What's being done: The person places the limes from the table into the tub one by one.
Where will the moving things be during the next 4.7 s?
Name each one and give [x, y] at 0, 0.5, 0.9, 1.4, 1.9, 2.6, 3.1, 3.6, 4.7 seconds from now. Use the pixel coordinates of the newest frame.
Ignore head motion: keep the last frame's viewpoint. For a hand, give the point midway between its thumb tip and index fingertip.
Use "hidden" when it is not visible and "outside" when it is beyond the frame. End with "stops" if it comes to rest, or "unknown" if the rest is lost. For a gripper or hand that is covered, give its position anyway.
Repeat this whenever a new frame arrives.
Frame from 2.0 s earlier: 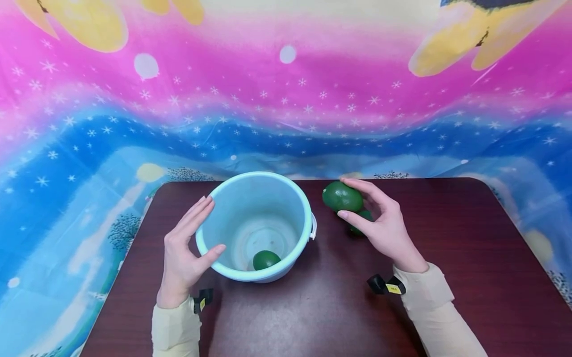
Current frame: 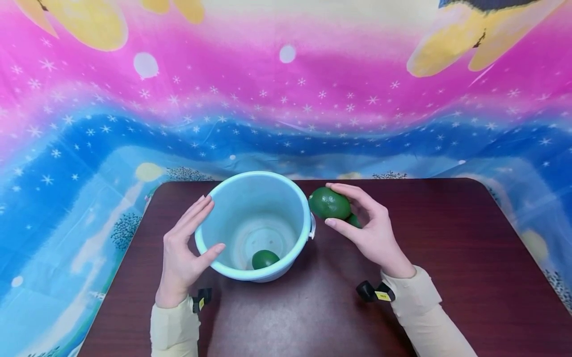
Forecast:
green lime: [329, 204] [320, 207] [314, 210] [311, 211] [304, 212] [294, 216] [288, 216] [287, 216] [254, 222]
right hand: [333, 205] [323, 210] [318, 213] [315, 213] [309, 213] [296, 218] [290, 219] [288, 220] [291, 216]

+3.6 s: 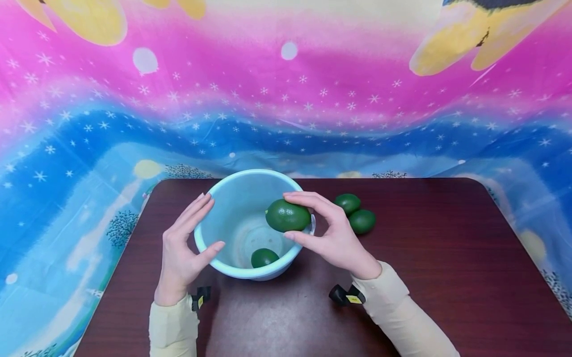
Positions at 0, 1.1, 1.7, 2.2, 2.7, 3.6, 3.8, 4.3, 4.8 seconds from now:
green lime: [288, 215] [254, 221] stops
right hand: [288, 219] [291, 215] [299, 212] [305, 207] [312, 204] [322, 198] [324, 197] [330, 195] [337, 193]

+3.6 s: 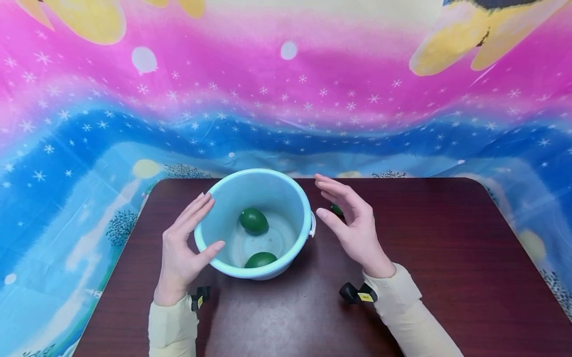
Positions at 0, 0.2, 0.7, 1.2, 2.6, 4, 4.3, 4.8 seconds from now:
right hand: [322, 198] [324, 197] [330, 195] [337, 193] [363, 186] [379, 185] stops

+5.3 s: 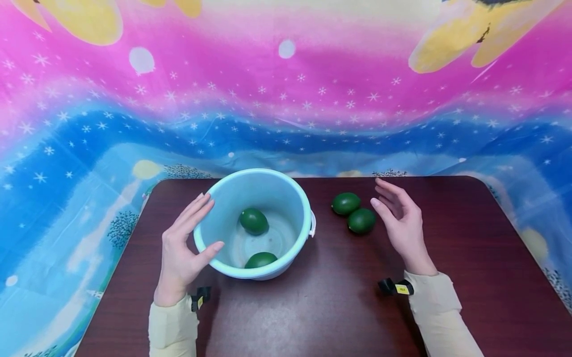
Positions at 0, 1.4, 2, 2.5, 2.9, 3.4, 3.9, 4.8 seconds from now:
right hand: [380, 191] [376, 201] [374, 204] [373, 207] [372, 209] [367, 214] [365, 216] [360, 220]

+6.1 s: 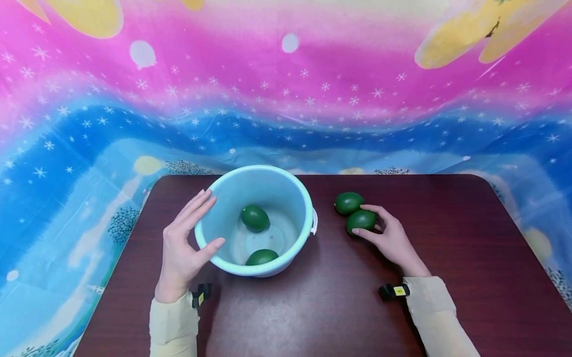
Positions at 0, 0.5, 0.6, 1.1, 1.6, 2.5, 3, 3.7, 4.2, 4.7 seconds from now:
green lime: [361, 222] [362, 221] [362, 221] [364, 218] [365, 215] [365, 211] [366, 210] [363, 206] [358, 202] [355, 199]
right hand: [362, 219] [363, 218] [363, 217] [365, 215] [366, 213] [368, 209] [368, 207] [364, 204] [360, 199] [358, 196]

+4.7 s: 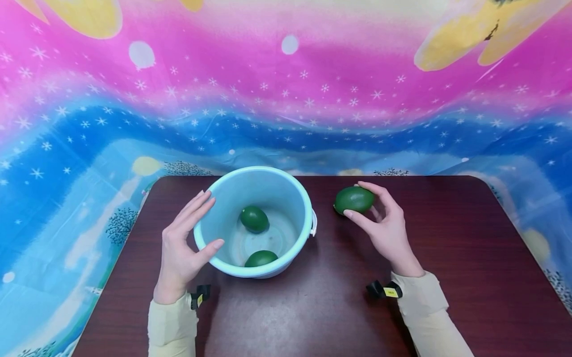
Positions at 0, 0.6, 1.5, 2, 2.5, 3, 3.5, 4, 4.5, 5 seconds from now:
green lime: [355, 200] [347, 193] [326, 192] [320, 196] [300, 196] [285, 201] [270, 210] [268, 215] [266, 220] [265, 220]
right hand: [357, 198] [350, 189] [328, 191] [322, 195] [301, 197] [286, 202] [271, 212] [268, 218] [265, 223] [264, 221]

